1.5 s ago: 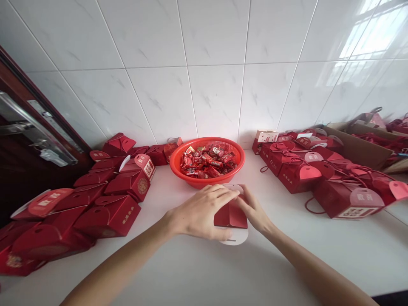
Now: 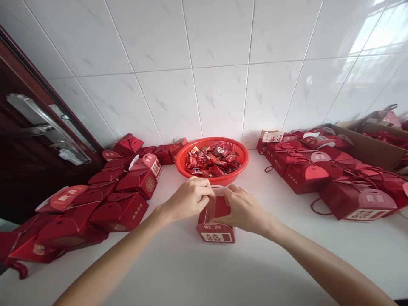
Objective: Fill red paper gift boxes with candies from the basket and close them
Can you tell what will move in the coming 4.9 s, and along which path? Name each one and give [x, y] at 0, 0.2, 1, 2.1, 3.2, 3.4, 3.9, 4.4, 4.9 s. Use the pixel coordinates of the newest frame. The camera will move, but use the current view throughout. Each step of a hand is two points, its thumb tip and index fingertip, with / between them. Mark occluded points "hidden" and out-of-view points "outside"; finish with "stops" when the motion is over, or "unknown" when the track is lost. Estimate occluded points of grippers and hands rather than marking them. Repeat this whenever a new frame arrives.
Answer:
red paper gift box: [217, 221] [219, 220] [224, 216] [219, 211] stops
left hand: [206, 194]/[214, 202] [207, 194]/[217, 202] [201, 193]/[209, 203] [206, 197]/[211, 184] [215, 163]/[218, 159] [215, 154]/[213, 155] [201, 145]/[199, 145] [198, 143]/[202, 142] [201, 179]/[209, 170]
right hand: [213, 222]/[222, 206] [216, 217]/[219, 205] [243, 193]/[239, 193] [222, 197]/[226, 182] [246, 176]/[246, 173] [246, 177]/[245, 173] stops

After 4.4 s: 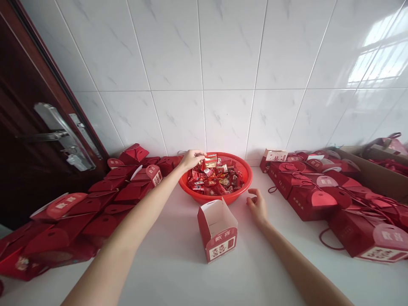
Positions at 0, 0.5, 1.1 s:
red rectangular candy packet: [210, 160] [213, 169] [215, 169]
left hand: [202, 157]/[206, 157] [202, 195]/[211, 185] [208, 177]/[211, 162]

